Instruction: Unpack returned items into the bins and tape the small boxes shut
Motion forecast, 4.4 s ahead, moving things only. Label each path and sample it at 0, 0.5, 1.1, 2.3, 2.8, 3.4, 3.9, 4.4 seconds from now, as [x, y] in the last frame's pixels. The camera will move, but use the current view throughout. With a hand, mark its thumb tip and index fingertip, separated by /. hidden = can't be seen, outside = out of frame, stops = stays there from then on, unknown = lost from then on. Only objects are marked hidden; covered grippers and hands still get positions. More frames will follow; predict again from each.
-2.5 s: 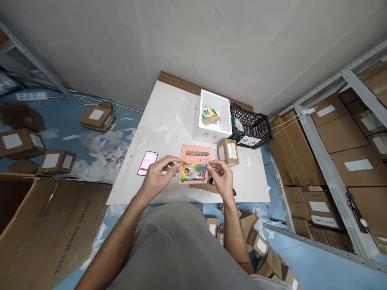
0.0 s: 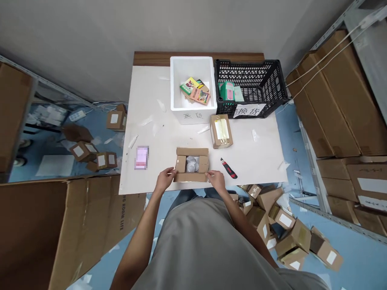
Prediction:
open cardboard box with plastic padding: [192, 164] [194, 174] [260, 275] hidden hidden hidden hidden hidden
taped cardboard box with white labels: [221, 130] [221, 130] [221, 130] [221, 131] [222, 130] [186, 166] [193, 166] [195, 161]
left hand: [177, 170]/[175, 170] [177, 177]/[180, 176] [237, 249]/[248, 241] [191, 164]/[196, 159] [200, 164]/[201, 160] [171, 180]/[164, 171] [175, 184]/[175, 171] [176, 175]/[177, 169]
right hand: [206, 173]/[205, 174] [209, 186]/[208, 183] outside [216, 145]/[222, 139] [217, 145]/[226, 135] [199, 179]/[195, 164] [201, 183]/[208, 163] [201, 174]/[202, 171]

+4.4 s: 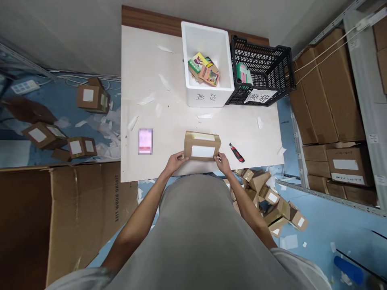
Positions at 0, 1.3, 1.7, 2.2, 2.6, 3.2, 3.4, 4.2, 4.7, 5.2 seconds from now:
taped cardboard box with white labels: [202, 146] [202, 146] [204, 148] [211, 145] [218, 144] [203, 147] [194, 148] [204, 147] [206, 154] [203, 151]
left hand: [190, 158]/[188, 152] [186, 148]/[185, 147] [186, 152]/[184, 150] [206, 153]/[205, 148] [225, 156]/[227, 150] [187, 152]/[187, 154] [173, 155]/[173, 153] [192, 152]/[190, 152] [195, 170]/[193, 170] [188, 156]/[187, 157]
right hand: [214, 157]/[213, 154] [220, 143]/[218, 144] [220, 148]/[221, 147] [230, 145]/[228, 146] [236, 147]/[232, 148] [221, 147]/[219, 149] [198, 152]/[198, 153] [222, 145]/[223, 147] [224, 160]/[225, 164] [221, 150]/[221, 153]

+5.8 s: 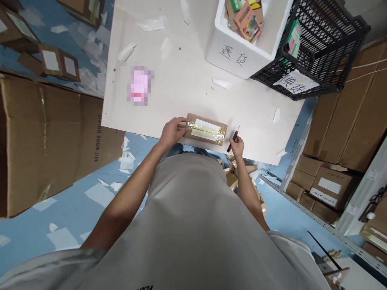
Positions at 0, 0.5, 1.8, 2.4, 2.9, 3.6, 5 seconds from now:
red and black utility knife: [233, 139] [216, 122] [180, 125] [252, 138] [266, 141] [254, 136] [199, 141]
left hand: [188, 129]/[189, 122] [187, 128]/[190, 121] [186, 127]/[189, 119] [190, 127]/[193, 120] [193, 127]/[196, 121] [182, 123]/[184, 117] [198, 119]/[199, 115]
right hand: [231, 139]/[232, 137] [230, 129]/[229, 122] [200, 127]/[197, 124] [238, 136]/[233, 138] [244, 141]/[239, 141] [229, 135]/[224, 134] [204, 140]/[205, 135]

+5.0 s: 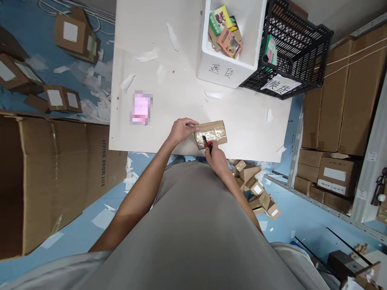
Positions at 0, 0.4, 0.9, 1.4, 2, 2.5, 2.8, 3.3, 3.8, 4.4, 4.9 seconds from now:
red and black utility knife: [209, 146] [202, 144] [199, 143] [195, 140] [197, 145] [207, 146] [228, 137] [226, 143] [225, 136] [225, 145] [226, 150]
left hand: [199, 130]/[198, 126] [198, 130]/[198, 126] [197, 130]/[198, 127] [198, 130]/[197, 127] [197, 131]/[197, 128] [196, 125]/[196, 123] [197, 124]/[200, 123] [219, 136]/[221, 137] [219, 136]/[221, 137] [219, 136]/[221, 135] [216, 136]/[218, 132]
right hand: [207, 148]/[207, 143] [200, 145]/[200, 141] [199, 145]/[198, 143] [198, 144]/[197, 143] [200, 149]/[199, 149] [204, 146]/[206, 143] [227, 137]/[228, 133] [226, 144]/[225, 137] [226, 140]/[226, 134] [228, 149]/[226, 146] [227, 153]/[225, 149]

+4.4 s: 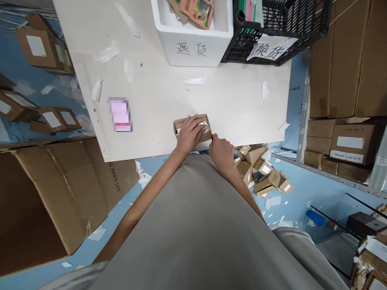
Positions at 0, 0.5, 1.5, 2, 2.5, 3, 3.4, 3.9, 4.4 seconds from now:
red and black utility knife: [212, 138] [213, 143] [219, 129] [196, 134] [195, 132] [200, 130] [230, 126] [192, 130] [202, 130]
left hand: [204, 129]/[207, 127] [200, 130]/[202, 124] [176, 135]/[176, 130] [181, 138]/[181, 129] [180, 138]/[180, 128] stops
right hand: [215, 142]/[214, 138] [214, 146]/[213, 142] [217, 127]/[216, 127] [198, 137]/[195, 131] [195, 135]/[186, 131] [193, 133]/[190, 132] [223, 127]/[218, 126] [191, 134]/[184, 130] [187, 133]/[185, 132]

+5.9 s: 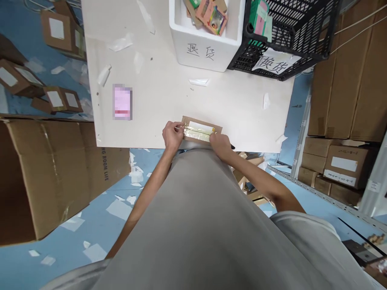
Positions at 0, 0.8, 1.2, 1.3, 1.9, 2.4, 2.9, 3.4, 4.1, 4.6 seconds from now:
taped cardboard box with white labels: [201, 131] [192, 131] [190, 130] [186, 129] [182, 124] [186, 123] stops
red and black utility knife: [229, 145] [231, 138] [219, 136] [225, 135] [209, 132] [203, 132] [177, 134] [171, 130] [189, 143] [207, 129]
left hand: [183, 127]/[185, 125] [170, 130]/[172, 127] [169, 129]/[170, 126] [166, 128]/[167, 125] [159, 128]/[159, 126] [165, 116]/[168, 110] [176, 118]/[176, 113] [174, 119]/[176, 114] [172, 118]/[176, 113] [198, 128]/[201, 125]
right hand: [214, 141]/[211, 141] [222, 136]/[217, 134] [219, 136]/[216, 136] [223, 136]/[220, 135] [206, 128]/[204, 129] [200, 131]/[200, 125] [172, 134]/[175, 133] [169, 131]/[173, 133] [185, 144]/[187, 144] [205, 128]/[206, 130]

